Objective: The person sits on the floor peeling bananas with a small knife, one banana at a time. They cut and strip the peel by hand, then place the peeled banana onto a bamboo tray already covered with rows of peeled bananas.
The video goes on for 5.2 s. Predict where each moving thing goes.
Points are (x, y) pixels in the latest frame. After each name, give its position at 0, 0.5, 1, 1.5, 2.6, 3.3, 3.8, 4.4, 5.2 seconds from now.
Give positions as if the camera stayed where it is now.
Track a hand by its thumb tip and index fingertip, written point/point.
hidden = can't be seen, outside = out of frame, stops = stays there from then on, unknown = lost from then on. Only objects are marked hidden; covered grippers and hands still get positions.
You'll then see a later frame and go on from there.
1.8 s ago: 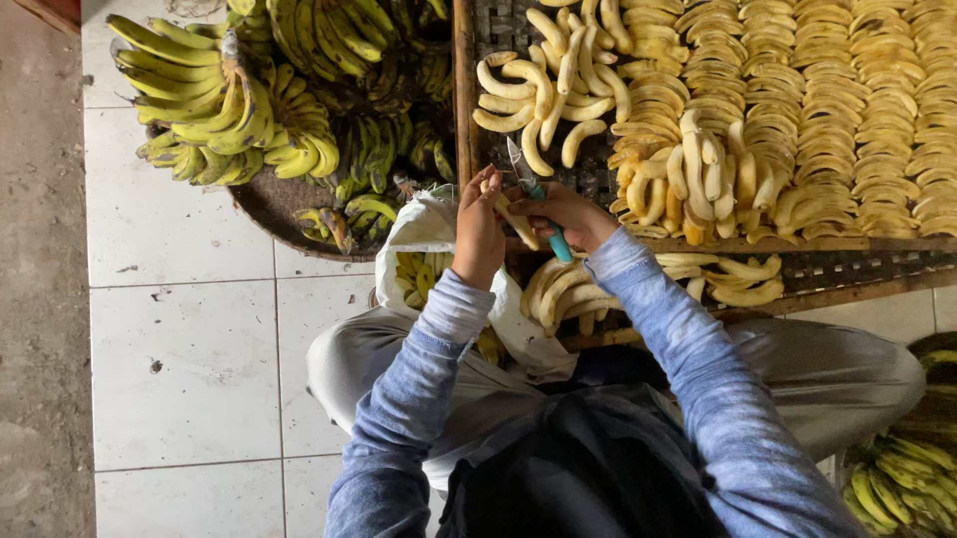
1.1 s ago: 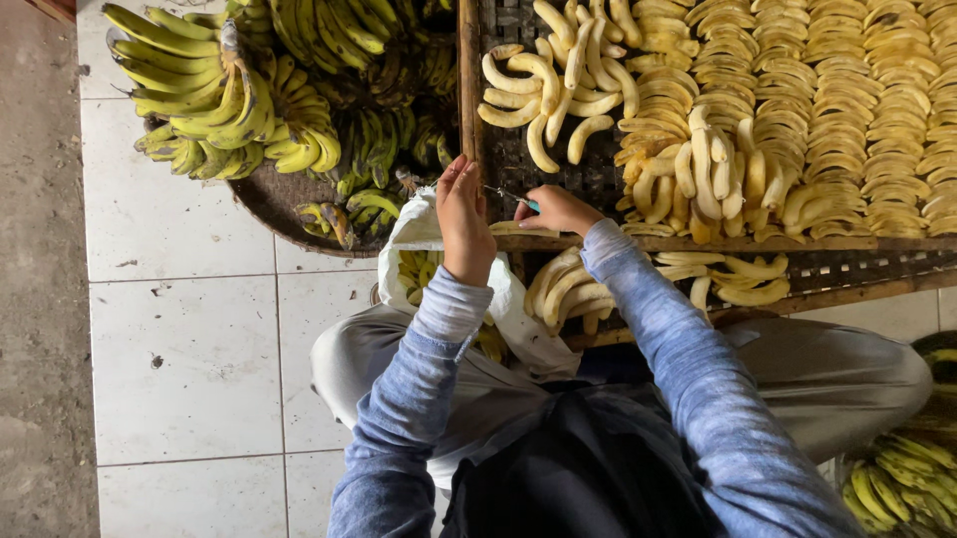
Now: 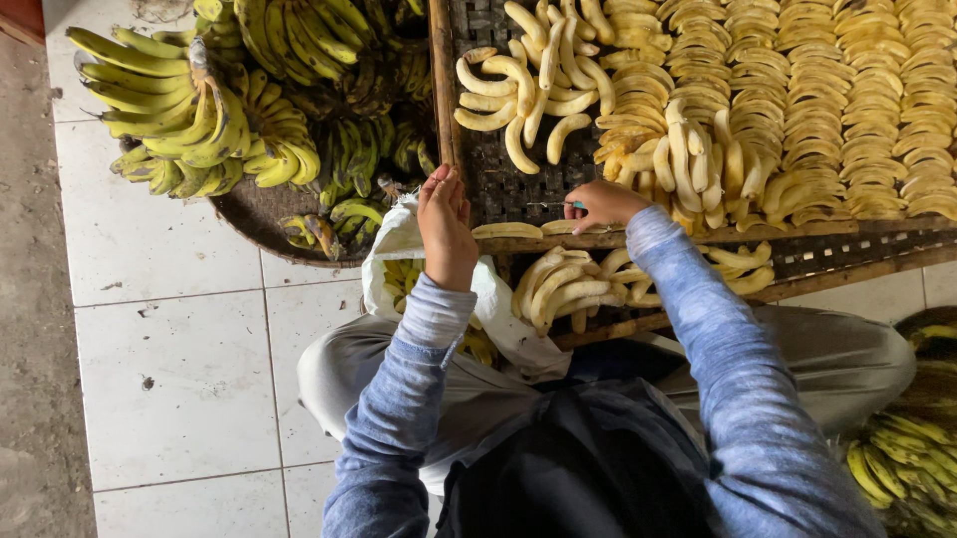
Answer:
small knife with teal handle: (568, 205) (538, 216) (569, 136) (585, 214) (534, 256) (545, 211) (578, 188) (525, 179) (513, 184)
peeled banana: (564, 131) (564, 131) (567, 127) (544, 170) (501, 231) (531, 242) (525, 234) (421, 197) (498, 222)
left hand: (445, 178)/(444, 168) (444, 178)/(443, 166) (457, 176)/(454, 167) (514, 190)/(496, 189) (457, 191)/(479, 189) (511, 195)/(529, 200) (510, 174)/(546, 154) (377, 172)/(384, 150) (451, 176)/(454, 163)
right hand: (569, 240)/(565, 220) (531, 239)/(529, 219) (539, 128)/(578, 120) (574, 180)/(561, 178) (533, 265)/(529, 226) (544, 226)/(544, 195) (552, 222)/(547, 162) (508, 194)/(502, 177) (488, 200)/(480, 192)

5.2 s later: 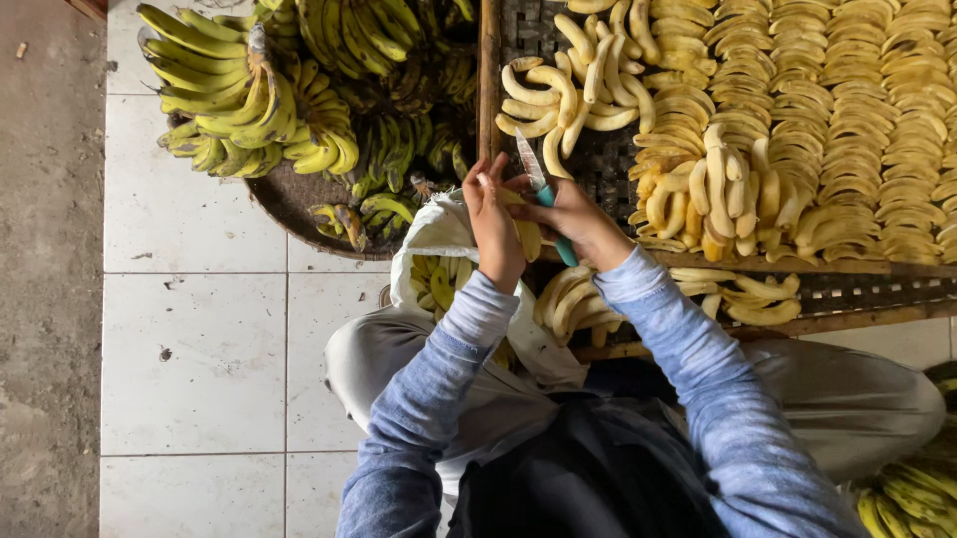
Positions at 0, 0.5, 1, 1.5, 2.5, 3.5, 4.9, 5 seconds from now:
small knife with teal handle: (543, 191) (523, 182) (560, 163) (587, 263) (542, 249) (582, 164) (545, 155) (554, 165)
peeled banana: (525, 227) (522, 206) (533, 205) stops
peeled banana: (552, 154) (552, 154) (552, 147) (547, 198) (510, 216) (542, 216) (483, 199) (489, 203)
left hand: (482, 178)/(485, 166) (452, 167)/(438, 156) (462, 172)/(454, 161) (513, 178)/(509, 150) (465, 171)/(487, 169) (523, 173)/(552, 164) (457, 151)/(459, 134) (453, 157)/(458, 139)
right hand: (517, 204)/(509, 197) (508, 197)/(509, 192) (535, 161)/(560, 151) (572, 207)/(554, 221) (542, 263)/(543, 224) (580, 172)/(590, 122) (519, 159)/(528, 157) (524, 161)/(523, 173)

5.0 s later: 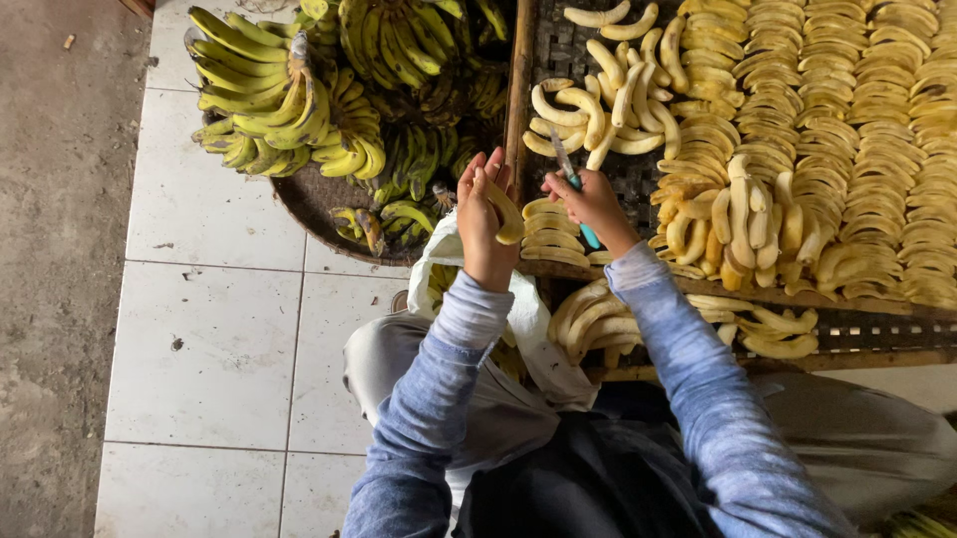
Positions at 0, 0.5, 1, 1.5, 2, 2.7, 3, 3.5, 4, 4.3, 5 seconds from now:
small knife with teal handle: (574, 184) (611, 200) (619, 218) (548, 166) (677, 126) (654, 135) (625, 256) (568, 269) (556, 276) (567, 264) (577, 226)
peeled banana: (510, 217) (608, 225) (616, 238) (548, 183) stops
peeled banana: (625, 94) (625, 94) (625, 94) (625, 94) (625, 94) (629, 106) (591, 187) (517, 216) (529, 225) (543, 242) (558, 245)
left hand: (475, 169)/(481, 152) (521, 184)/(503, 171) (508, 184)/(499, 171) (481, 182)/(474, 169) (485, 185)/(479, 174) (495, 184)/(497, 173) (543, 185)/(564, 188) (468, 164)/(486, 148) (479, 167)/(499, 166) (501, 177)/(521, 178) (540, 191)/(553, 193)
right hand: (545, 178)/(543, 189) (593, 221)/(591, 213) (597, 229)/(599, 226) (528, 177)/(533, 173) (665, 92)/(666, 94) (620, 108)/(622, 112) (623, 204)/(587, 212) (573, 287)/(573, 249) (564, 290)/(566, 255) (568, 273)/(569, 238) (571, 232)/(573, 198)

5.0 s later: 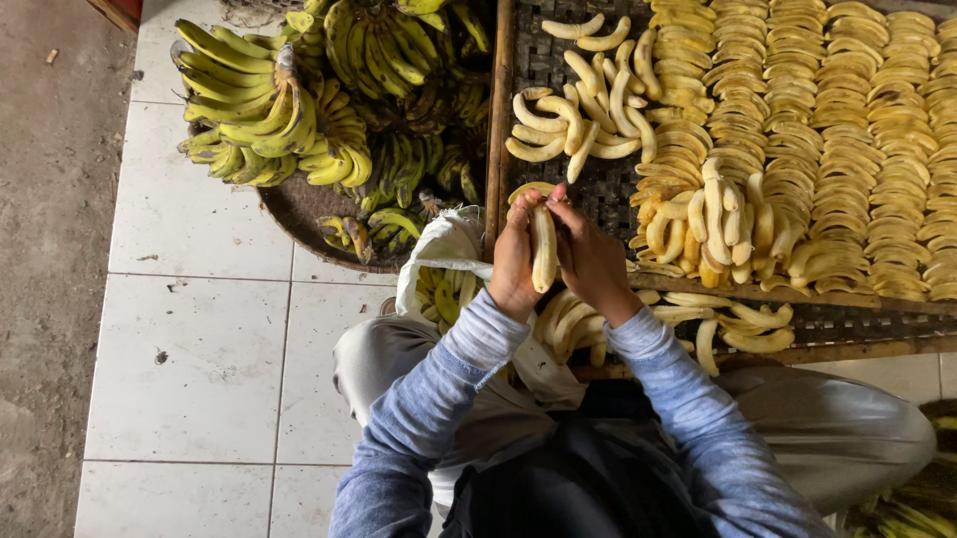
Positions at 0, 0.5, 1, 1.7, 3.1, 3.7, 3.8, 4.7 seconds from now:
small knife with teal handle: (562, 227) (603, 185) (589, 253) (598, 228) (585, 213) (600, 201) (616, 165) (571, 262)
peeled banana: (544, 247) (556, 243) (556, 263) (511, 231) (595, 231) stops
peeled banana: (582, 152) (582, 152) (582, 152) (582, 152) (582, 152) (582, 152) (582, 152) (540, 224)
left hand: (525, 195)/(538, 197) (539, 189)/(578, 182) (558, 217)/(579, 216) (488, 191)/(506, 182) (491, 191)/(483, 177) (497, 195)/(490, 184) (494, 195)/(488, 183) (515, 185)/(527, 160)
right hand: (557, 234)/(557, 200) (614, 197)/(638, 144) (579, 263)/(569, 242) (579, 246)/(576, 236) (569, 235)/(566, 226) (585, 217)/(584, 212) (594, 176)/(597, 174) (569, 242)/(553, 252)

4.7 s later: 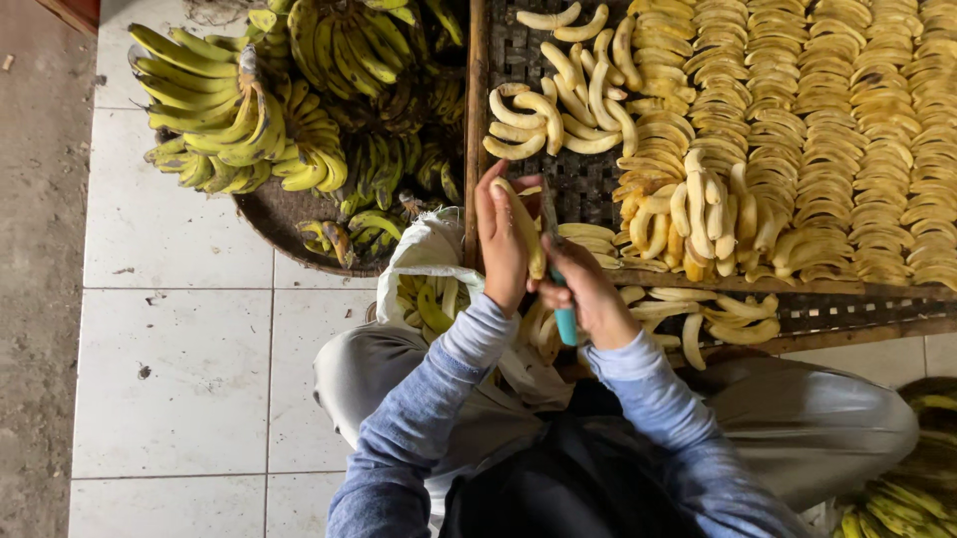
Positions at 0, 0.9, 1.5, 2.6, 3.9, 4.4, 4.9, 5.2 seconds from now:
small knife with teal handle: (556, 262) (536, 286) (575, 236) (503, 289) (520, 254) (533, 231) (547, 160) (542, 163)
peeled banana: (522, 226) (517, 217) (535, 230) (439, 203) (489, 219) (522, 232) (516, 203) (512, 209)
left hand: (494, 187)/(506, 160) (487, 165)/(511, 135) (532, 175)/(575, 162) (375, 169)/(391, 159) (435, 180)/(453, 173) (488, 194)/(506, 187) (492, 163)/(522, 140) (490, 159)/(520, 132)
right hand: (553, 241)/(538, 252) (548, 297)/(539, 261) (595, 247)/(581, 217) (522, 302)/(516, 289) (520, 263)/(516, 227) (530, 236)/(523, 200) (552, 171)/(558, 131) (538, 169)/(541, 126)

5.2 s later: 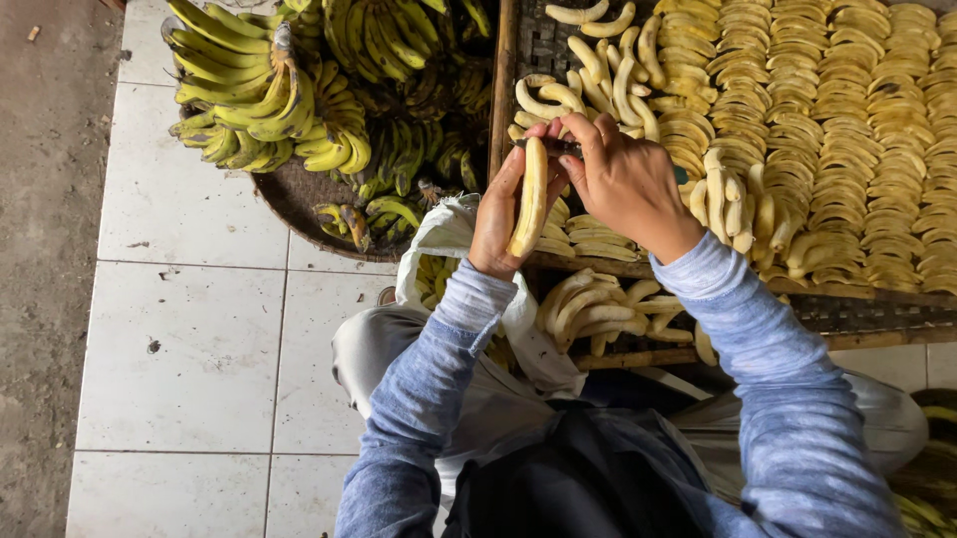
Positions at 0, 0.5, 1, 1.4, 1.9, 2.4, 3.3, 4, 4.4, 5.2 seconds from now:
small knife with teal handle: (568, 148) (599, 188) (629, 186) (602, 195) (566, 163) (547, 156) (604, 190) (614, 180) (610, 175) (617, 187)
peeled banana: (531, 197) (529, 206) (517, 220) (497, 213) (490, 208) (489, 205) (489, 203) (500, 202) (519, 206) (518, 217)
banana slice: hidden hidden (600, 190) (605, 210) (563, 173) (540, 167) (603, 212) (600, 213) (600, 213) (601, 194)
left hand: (515, 144)/(546, 119) (522, 169)/(537, 152) (507, 189)/(508, 175) (476, 185)/(481, 170) (462, 181)/(469, 162) (459, 178)/(466, 158) (462, 175)/(469, 156) (475, 169)/(486, 154) (494, 179)/(515, 166) (501, 183)/(511, 174)
right hand: (564, 155)/(571, 111) (564, 208)/(566, 161) (600, 207)/(591, 188) (586, 217)/(583, 208) (544, 173)/(549, 165) (525, 171)/(528, 161) (584, 213)/(585, 205) (594, 198)/(595, 194) (581, 179)/(579, 189) (590, 204)/(606, 202)

